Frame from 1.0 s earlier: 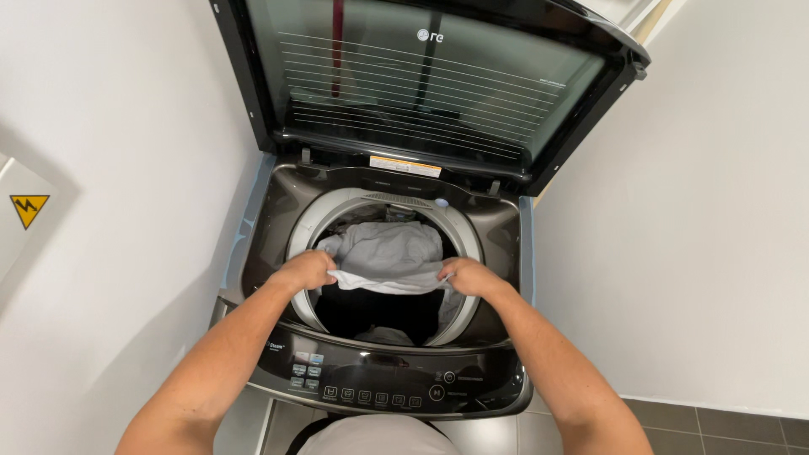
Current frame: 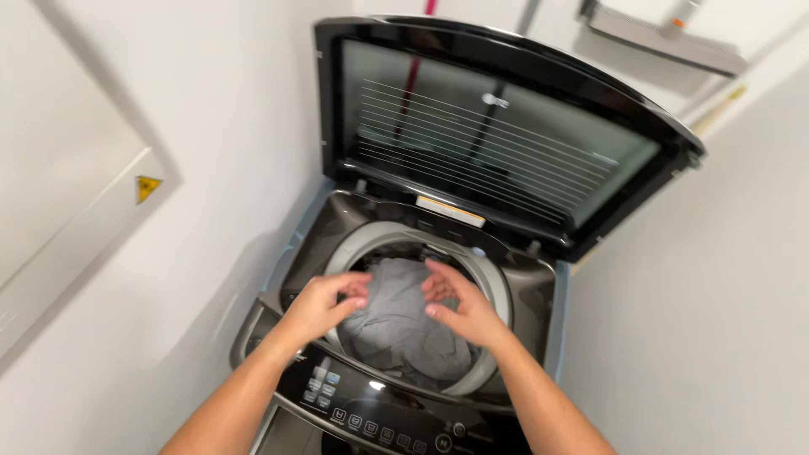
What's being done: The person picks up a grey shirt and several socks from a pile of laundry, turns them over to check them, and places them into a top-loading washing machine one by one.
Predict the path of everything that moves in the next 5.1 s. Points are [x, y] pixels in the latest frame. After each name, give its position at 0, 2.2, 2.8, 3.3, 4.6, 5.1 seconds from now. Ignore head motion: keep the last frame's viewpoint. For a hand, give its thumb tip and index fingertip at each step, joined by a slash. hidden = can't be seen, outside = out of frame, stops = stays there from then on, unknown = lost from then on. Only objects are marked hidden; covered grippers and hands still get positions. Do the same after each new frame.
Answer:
left hand: [362, 305]/[371, 283] outside outside outside outside outside
right hand: [426, 312]/[429, 264] outside outside unknown

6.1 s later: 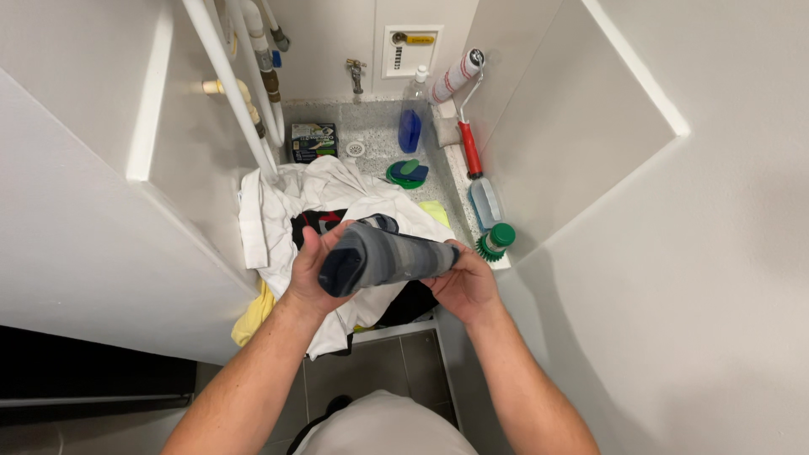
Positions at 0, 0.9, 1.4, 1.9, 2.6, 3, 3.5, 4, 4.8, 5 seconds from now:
blue-grey striped sock: [386, 258] [407, 293] [409, 286] [422, 264] [409, 269] [447, 277] [460, 353] outside outside outside
left hand: [299, 227]/[358, 229] [351, 292]/[372, 291] [357, 264]/[366, 267] [443, 296]/[409, 264] [383, 230]/[377, 235] [415, 321]/[424, 265] [455, 340]/[455, 316] outside outside outside
right hand: [448, 265]/[449, 257] [481, 327]/[502, 317] [475, 315]/[473, 319] [441, 280]/[437, 248] [419, 321]/[437, 320] [461, 282]/[463, 267] [476, 371]/[487, 369] outside outside outside

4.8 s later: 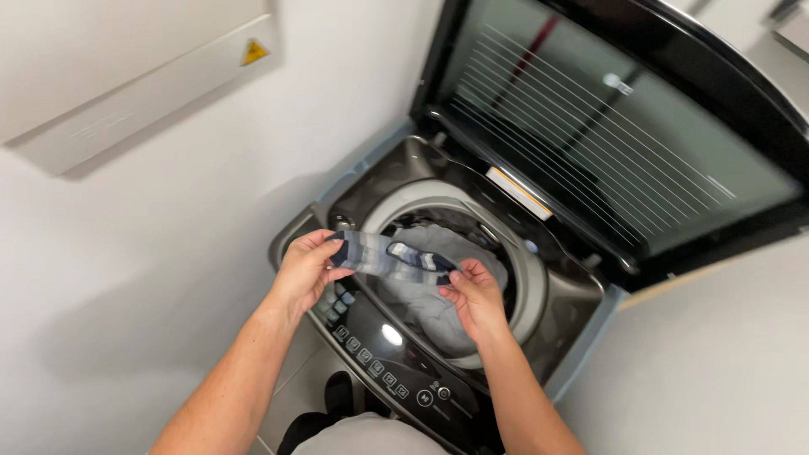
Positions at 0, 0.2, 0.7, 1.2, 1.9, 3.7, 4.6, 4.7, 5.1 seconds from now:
blue-grey striped sock: [389, 259] [425, 259] [451, 268] [467, 293] [467, 293] hidden hidden hidden hidden
left hand: [340, 242]/[343, 241] [382, 236]/[384, 236] [419, 244]/[424, 235] [404, 244]/[401, 226] [189, 415]/[193, 411] unknown
right hand: [455, 276]/[463, 269] [485, 279]/[492, 278] [500, 290]/[502, 276] [476, 277]/[494, 253] [230, 391]/[221, 386] outside outside outside outside

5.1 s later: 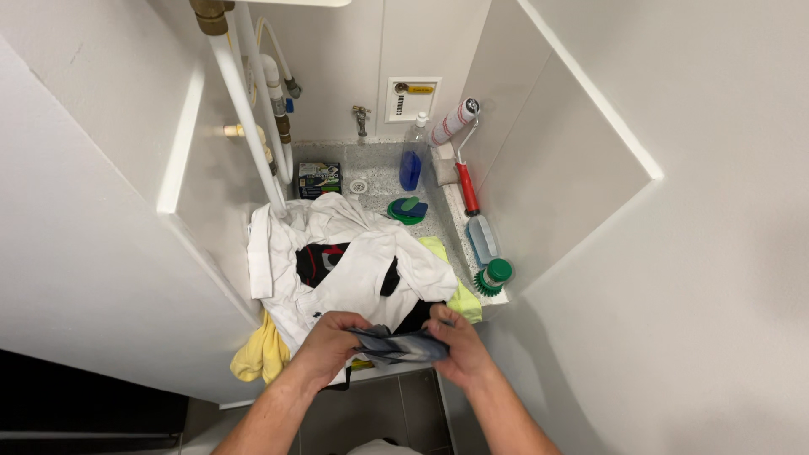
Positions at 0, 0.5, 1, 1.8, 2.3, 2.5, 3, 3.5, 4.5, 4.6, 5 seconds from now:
blue-grey striped sock: [398, 345] [378, 327] [393, 325] [397, 313] [411, 321] [398, 299] [455, 315] outside outside outside outside
left hand: [364, 348]/[374, 336] [327, 330]/[366, 325] [331, 327]/[344, 316] [412, 345]/[398, 311] [396, 294]/[395, 295] [375, 260]/[376, 262] [397, 277]/[388, 284] [484, 425]/[481, 416] outside outside outside
right hand: [426, 333]/[447, 332] [424, 298]/[431, 294] [465, 318]/[453, 321] [421, 333]/[400, 311] [413, 351]/[414, 339] [425, 340]/[436, 335] [517, 348]/[532, 362] outside outside outside outside

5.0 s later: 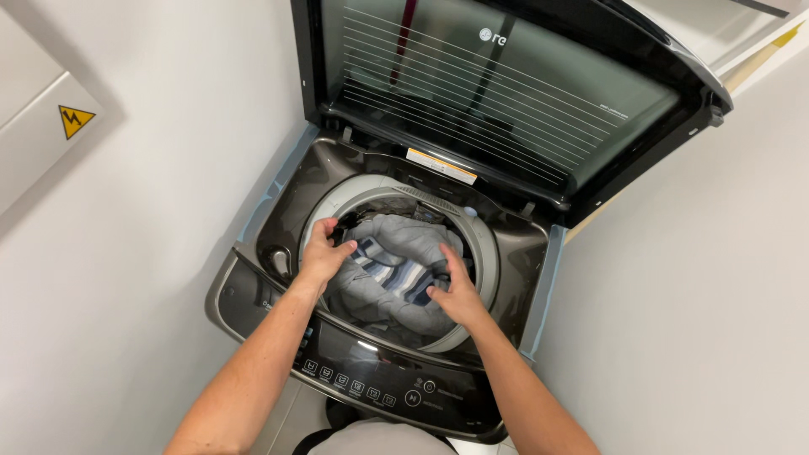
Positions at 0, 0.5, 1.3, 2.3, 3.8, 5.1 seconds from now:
left hand: [356, 246]/[336, 224] [304, 319]/[300, 301] outside outside outside outside
right hand: [430, 295]/[441, 249] [370, 306]/[360, 278] outside outside outside outside

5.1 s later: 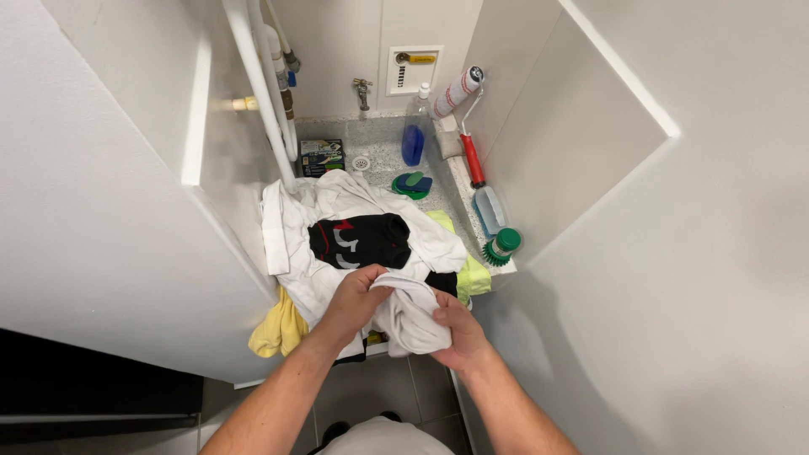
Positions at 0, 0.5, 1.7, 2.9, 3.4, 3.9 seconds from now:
white sock: [411, 313] [405, 342] [413, 331] [408, 302] [407, 302] [414, 306]
left hand: [393, 290]/[395, 287] [403, 287]/[392, 305] [412, 320]/[416, 319] [404, 316]/[408, 314] [390, 313]/[402, 292] [397, 283]/[406, 277]
right hand: [425, 316]/[410, 300] [441, 365]/[426, 359] [422, 320]/[422, 299] [421, 288]/[420, 290] [422, 312]/[416, 304] [427, 302]/[407, 287]

